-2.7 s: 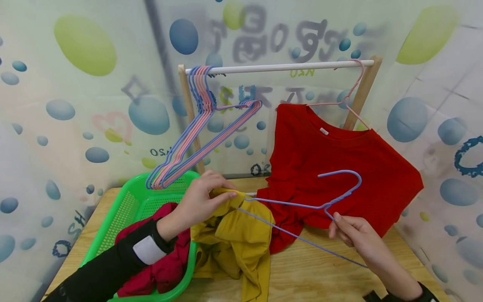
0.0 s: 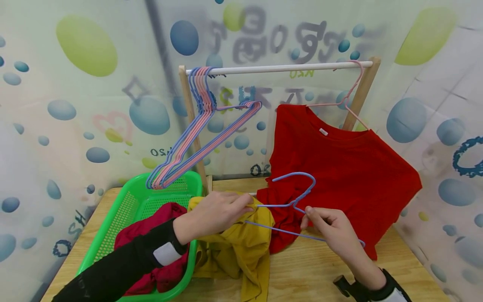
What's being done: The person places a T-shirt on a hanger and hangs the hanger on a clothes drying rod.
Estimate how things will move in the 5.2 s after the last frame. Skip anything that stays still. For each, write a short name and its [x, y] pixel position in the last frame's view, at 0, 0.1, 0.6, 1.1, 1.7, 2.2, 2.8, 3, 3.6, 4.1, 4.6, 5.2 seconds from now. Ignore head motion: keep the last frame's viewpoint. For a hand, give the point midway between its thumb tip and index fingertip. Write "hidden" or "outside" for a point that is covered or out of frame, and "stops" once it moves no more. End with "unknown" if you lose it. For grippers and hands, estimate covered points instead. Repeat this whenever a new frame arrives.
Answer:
yellow T-shirt: [240, 243] [240, 243] [240, 245] [240, 244] [240, 246] [240, 244] [234, 239] [234, 238] [232, 238] [235, 235] [247, 225] [254, 217]
blue wire hanger: [293, 206] [291, 206] [283, 208] [281, 208] [276, 206] [272, 197] [262, 178] [258, 176] [253, 174] [249, 171] [236, 164] [227, 164]
left hand: [255, 209] [257, 209] [263, 211] [264, 211] [267, 212] [264, 203] [259, 188] [255, 186] [251, 185] [248, 183] [237, 177] [228, 178]
right hand: [312, 218] [310, 219] [305, 220] [301, 220] [297, 219] [304, 225] [259, 242] [269, 235] [252, 239] [264, 225] [296, 204] [322, 190]

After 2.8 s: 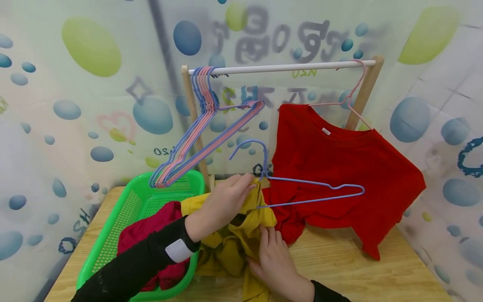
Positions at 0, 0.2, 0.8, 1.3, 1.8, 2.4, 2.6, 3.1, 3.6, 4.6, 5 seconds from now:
yellow T-shirt: [236, 238] [236, 237] [234, 237] [237, 234] [248, 224] [256, 216] [258, 215] [266, 216] [271, 217] [268, 229] [269, 230]
blue wire hanger: [264, 177] [260, 175] [255, 173] [251, 170] [238, 163] [229, 164] [226, 164] [227, 168] [228, 172] [238, 187] [239, 188]
left hand: [260, 187] [257, 185] [253, 184] [250, 182] [239, 176] [230, 177] [228, 177] [230, 179] [230, 184] [240, 199] [242, 200]
right hand: [261, 242] [270, 234] [254, 238] [266, 225] [298, 203] [324, 190] [328, 188] [347, 188] [359, 189] [353, 194] [347, 195]

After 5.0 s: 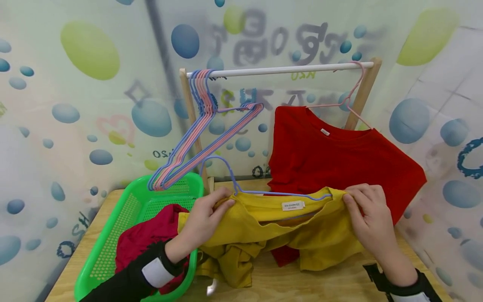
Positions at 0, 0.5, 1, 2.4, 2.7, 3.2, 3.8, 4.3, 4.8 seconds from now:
yellow T-shirt: [268, 233] [261, 236] [258, 236] [257, 235] [257, 235] [259, 236] [262, 237] [262, 233] [268, 233]
blue wire hanger: [237, 190] [244, 194] [247, 195] [256, 199] [257, 199] [264, 198] [280, 195] [297, 190] [318, 180]
left hand: [241, 202] [247, 205] [248, 206] [256, 208] [258, 208] [264, 209] [263, 200] [223, 196] [213, 198]
right hand: [347, 197] [328, 203] [316, 207] [290, 206] [287, 206] [283, 204] [297, 201] [314, 197] [334, 187]

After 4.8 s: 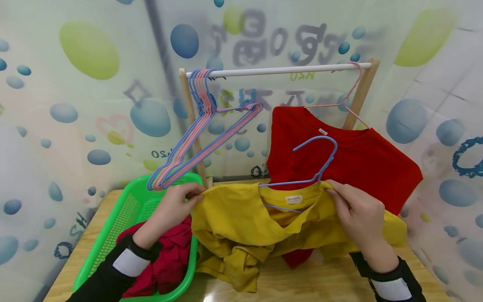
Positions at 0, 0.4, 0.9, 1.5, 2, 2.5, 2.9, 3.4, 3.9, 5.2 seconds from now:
yellow T-shirt: [268, 232] [271, 235] [270, 240] [271, 238] [273, 235] [275, 235] [277, 234] [277, 236] [272, 236] [275, 239]
blue wire hanger: [317, 180] [311, 184] [288, 188] [276, 184] [267, 179] [260, 178] [255, 176] [263, 180] [267, 181] [260, 185]
left hand: [212, 197] [231, 191] unknown
right hand: [333, 187] [326, 191] [304, 195] [314, 201] [336, 210] [362, 208] [376, 214] [370, 217] [327, 208] [367, 209]

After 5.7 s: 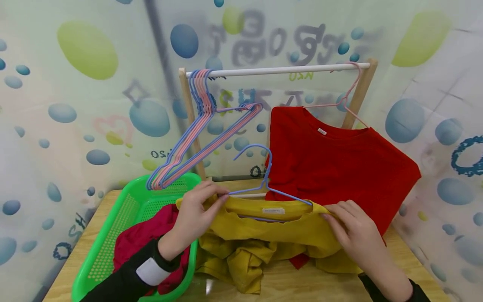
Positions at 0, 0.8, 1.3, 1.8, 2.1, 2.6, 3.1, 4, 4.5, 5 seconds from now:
yellow T-shirt: [273, 238] [279, 225] [280, 218] [296, 208] [303, 204] [304, 197] [305, 180] [301, 174] [299, 181] [302, 181]
blue wire hanger: [265, 186] [311, 167] [314, 161] [332, 149] [340, 143] [335, 126] [338, 105] [319, 96] [309, 106] [311, 106]
left hand: [236, 197] [208, 191] [214, 199] [244, 230] [242, 224] [239, 224] [235, 224] [234, 223] [234, 224] [228, 225]
right hand: [328, 216] [368, 203] [366, 211] [367, 214] [364, 209] [356, 188] [358, 164] [351, 144] [345, 149] [346, 144]

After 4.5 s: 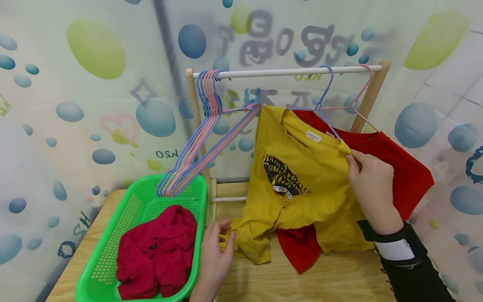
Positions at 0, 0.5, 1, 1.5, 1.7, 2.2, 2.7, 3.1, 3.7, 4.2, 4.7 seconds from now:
yellow T-shirt: [306, 185] [309, 186] [318, 185] stops
blue wire hanger: hidden hidden hidden hidden hidden [216, 125] [223, 132] [230, 133] [243, 137] [262, 168] [278, 179]
left hand: [239, 227] [233, 229] [213, 225] [205, 224] stops
right hand: [354, 154] [356, 148] [285, 148] [236, 142] [220, 145] [205, 143] [221, 134] [229, 128] [239, 137] [261, 170] [281, 189]

